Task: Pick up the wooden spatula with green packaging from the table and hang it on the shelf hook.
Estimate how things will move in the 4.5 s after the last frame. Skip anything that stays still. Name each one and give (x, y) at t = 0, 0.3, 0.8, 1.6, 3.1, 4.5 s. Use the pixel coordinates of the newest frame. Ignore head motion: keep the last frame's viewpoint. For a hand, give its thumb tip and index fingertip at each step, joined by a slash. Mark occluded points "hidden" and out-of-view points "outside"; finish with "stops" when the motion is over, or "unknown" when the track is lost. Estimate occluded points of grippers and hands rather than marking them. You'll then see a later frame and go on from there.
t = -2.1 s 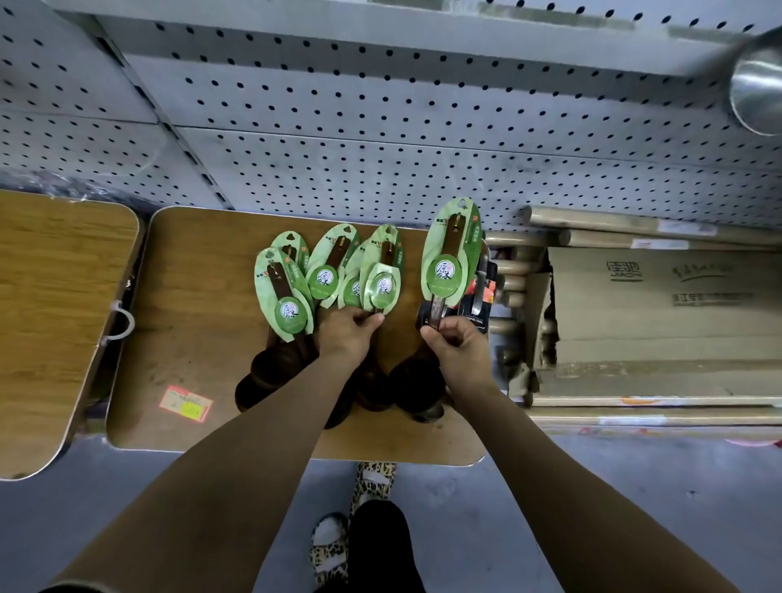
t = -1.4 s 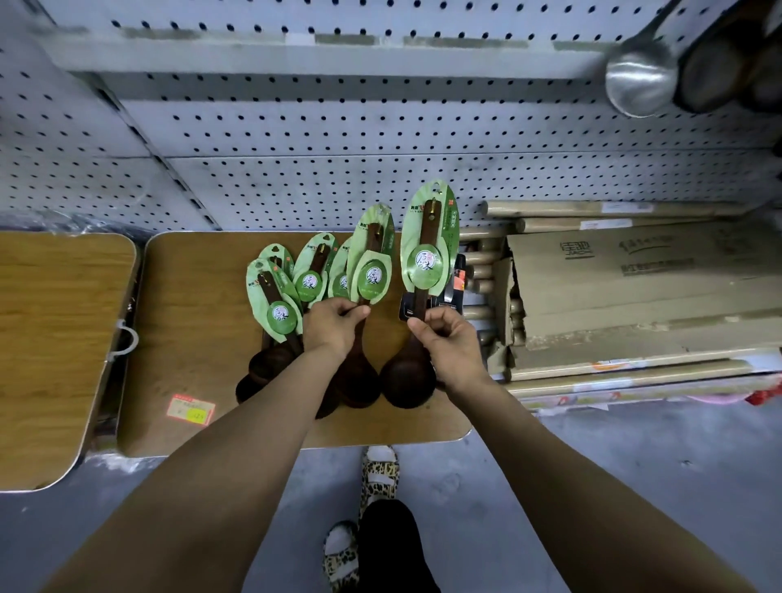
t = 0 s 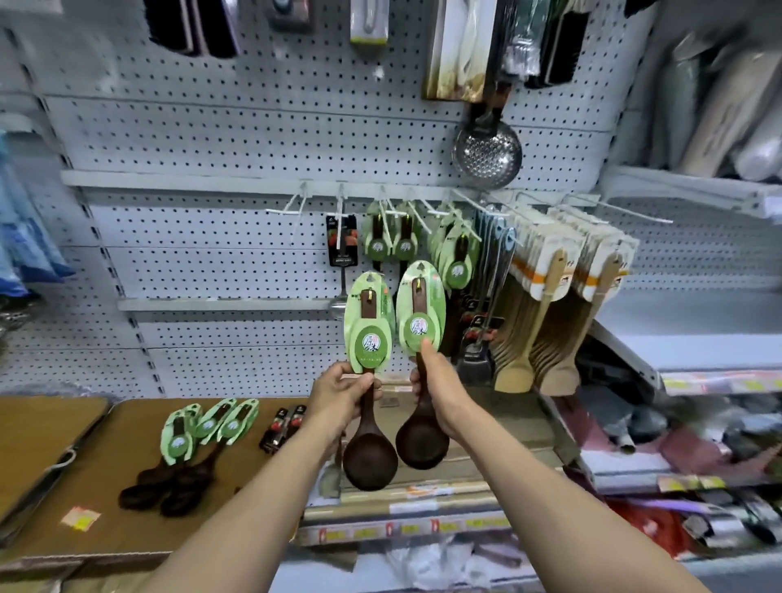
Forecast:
wooden spoon with green packaging: (422, 361) (438, 340) (436, 321) (409, 276) hidden hidden
wooden spoon with green packaging: (368, 375) (382, 362) (377, 352) (360, 325) (424, 319) (408, 284)
left hand: (371, 377)/(367, 373) (384, 363)/(382, 359) (379, 353)/(376, 348) (360, 326)/(359, 321) (428, 334)/(424, 333) (411, 302)/(407, 301)
right hand: (424, 341)/(412, 360) (437, 323)/(432, 336) (432, 306)/(426, 316) (408, 270)/(406, 276) (429, 286)/(434, 279) (411, 265)/(417, 259)

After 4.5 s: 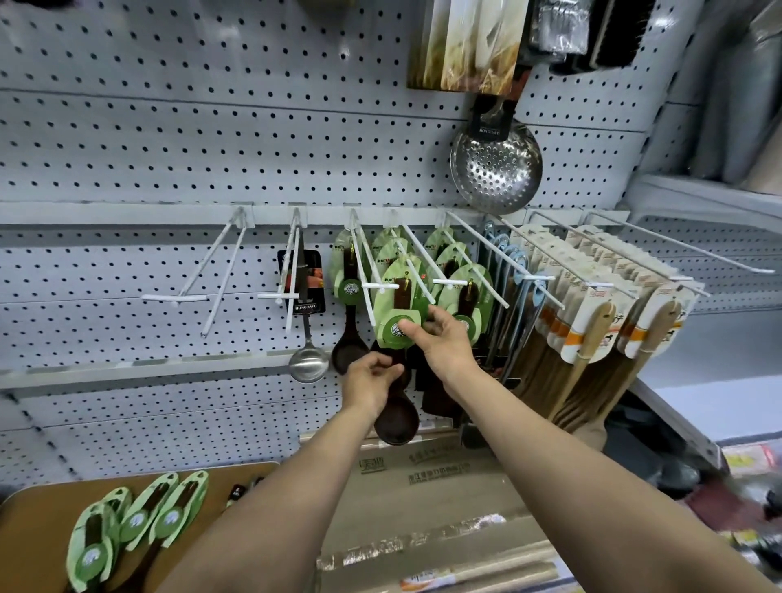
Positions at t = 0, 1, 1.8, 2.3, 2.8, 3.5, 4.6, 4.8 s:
left hand: (401, 368)/(395, 366) (30, 465)/(21, 381) outside (13, 545)/(15, 521) (85, 550)/(71, 551) (94, 549)/(66, 554) (103, 549)/(68, 564) (100, 548)/(79, 552)
right hand: (401, 325)/(408, 314) (159, 426)/(197, 317) outside (84, 529)/(126, 507) (146, 525)/(189, 529) (158, 517)/(188, 509) (158, 522)/(165, 515) (152, 520)/(162, 514)

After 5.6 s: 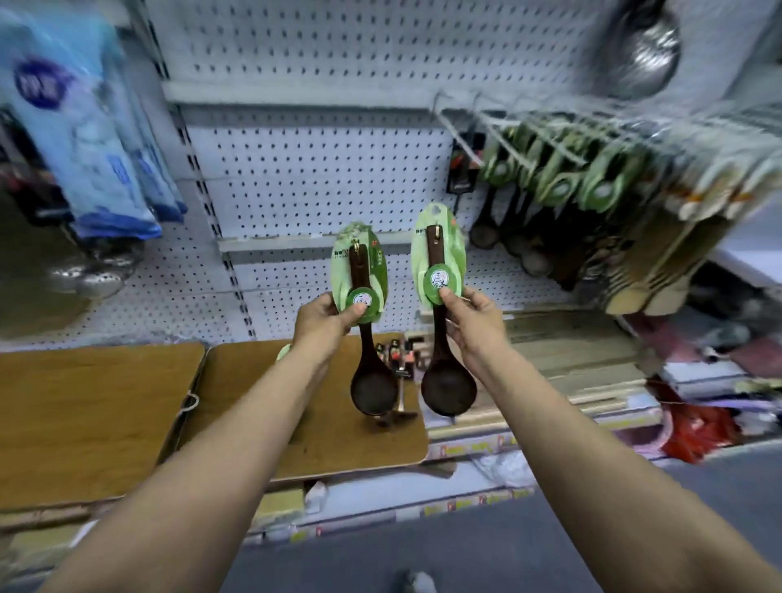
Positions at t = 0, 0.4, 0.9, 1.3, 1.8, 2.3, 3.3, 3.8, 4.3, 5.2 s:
wooden spoon with green packaging: (440, 312) (561, 276) (617, 255) (608, 244) (577, 227) (567, 222) (566, 215) stops
wooden spoon with green packaging: (364, 320) (490, 295) (590, 276) (599, 272) (572, 254) (572, 248) (627, 241) (606, 245) (589, 240) (533, 196)
left hand: (364, 308)/(361, 298) (485, 273)/(476, 261) (579, 258)/(566, 245) (580, 253)/(569, 242) (557, 239)/(546, 231) (554, 233)/(544, 225) (612, 189)/(601, 187) (583, 193)/(576, 194) (569, 195)/(562, 192) (526, 164)/(522, 162)
right hand: (439, 295)/(443, 291) (569, 258)/(571, 254) (632, 233)/(631, 232) (621, 222)/(618, 220) (590, 211)/(586, 209) (586, 213)/(582, 219) (588, 251)/(581, 257) (570, 258)/(567, 262) (556, 255)/(554, 260) (514, 205)/(503, 221)

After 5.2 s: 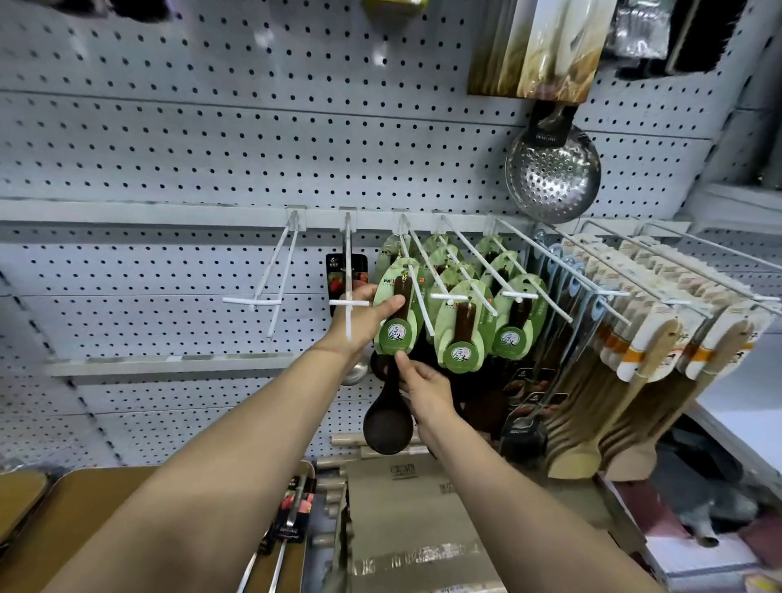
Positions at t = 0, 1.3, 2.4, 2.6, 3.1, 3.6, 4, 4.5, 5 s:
wooden spoon with green packaging: (395, 355) (395, 339) stops
wooden spoon with green packaging: (164, 526) (164, 526) (164, 526) (164, 526) (164, 526) (164, 526) (168, 536) (184, 547) (194, 580)
wooden spoon with green packaging: (124, 552) (124, 552) (124, 552) (124, 552) (124, 552) (124, 552) (118, 560) (132, 558) (106, 558)
left hand: (402, 301)/(400, 297) (139, 435)/(131, 373) (15, 497)/(23, 468) (58, 517)/(60, 498) (113, 540)/(102, 538) (121, 545)/(103, 547) (132, 535)/(110, 540) (150, 533)/(129, 537) (125, 515)/(123, 506)
right hand: (391, 350)/(385, 366) (234, 421)/(252, 358) (86, 479)/(128, 451) (124, 514)/(160, 497) (154, 511)/(191, 519) (157, 524)/(193, 505) (165, 521)/(208, 485) (183, 529)/(211, 502) (201, 551)/(226, 538)

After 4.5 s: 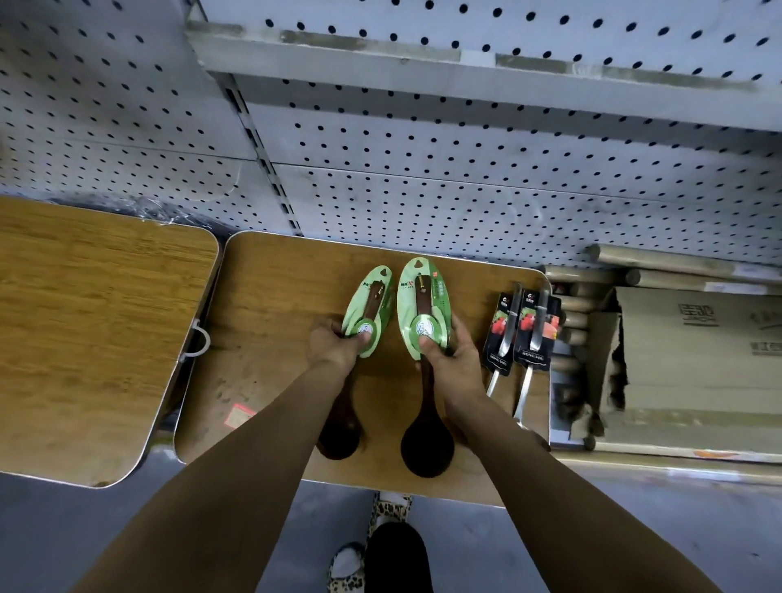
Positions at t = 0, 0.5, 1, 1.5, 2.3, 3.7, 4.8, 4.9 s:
wooden spoon with green packaging: (426, 362) (556, 466) outside hidden hidden hidden outside outside
wooden spoon with green packaging: (358, 356) (450, 494) hidden hidden hidden hidden hidden hidden
left hand: (372, 333)/(347, 332) (469, 392)/(451, 370) unknown
right hand: (421, 342)/(442, 312) (572, 447)/(584, 422) outside unknown

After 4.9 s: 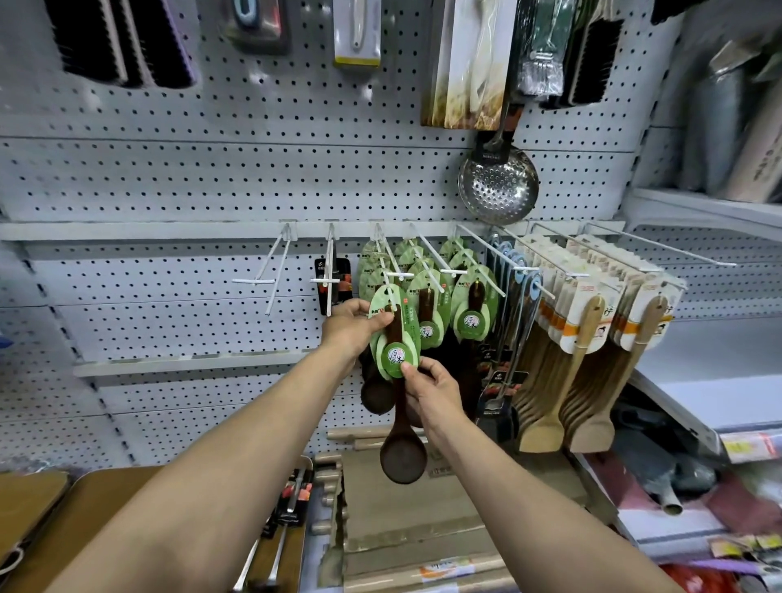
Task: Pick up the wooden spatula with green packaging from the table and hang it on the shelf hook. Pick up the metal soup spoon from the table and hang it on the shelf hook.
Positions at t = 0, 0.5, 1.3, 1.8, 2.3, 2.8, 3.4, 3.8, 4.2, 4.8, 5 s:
wooden spoon with green packaging: (398, 380) (393, 374) (383, 359) stops
metal soup ladle with black label: (259, 539) (259, 539) (259, 539) (259, 539) (259, 539) (259, 539) (258, 537) (260, 538) (269, 546) (227, 521) (209, 512)
metal soup ladle with black label: (286, 527) (286, 527) (286, 527) (286, 527) (286, 527) (286, 527) (297, 526) (301, 524) (301, 529) (287, 535) (281, 558)
left hand: (394, 316)/(380, 316) (386, 316)/(375, 312) (276, 367)/(265, 316) (64, 410)/(62, 342) (169, 447)/(168, 407) (257, 498)/(247, 487) (252, 515)/(241, 507) (267, 503)/(257, 509) (271, 517)/(268, 517) (231, 489)/(228, 483) (213, 481)/(209, 469)
right hand: (401, 365)/(405, 361) (396, 363)/(400, 354) (348, 365)/(367, 318) (128, 412)/(159, 343) (203, 443)/(224, 406) (284, 497)/(301, 500) (298, 496)/(311, 501) (300, 490)/(300, 487) (298, 492)/(303, 498) (296, 497)/(297, 496) (295, 509)/(295, 503)

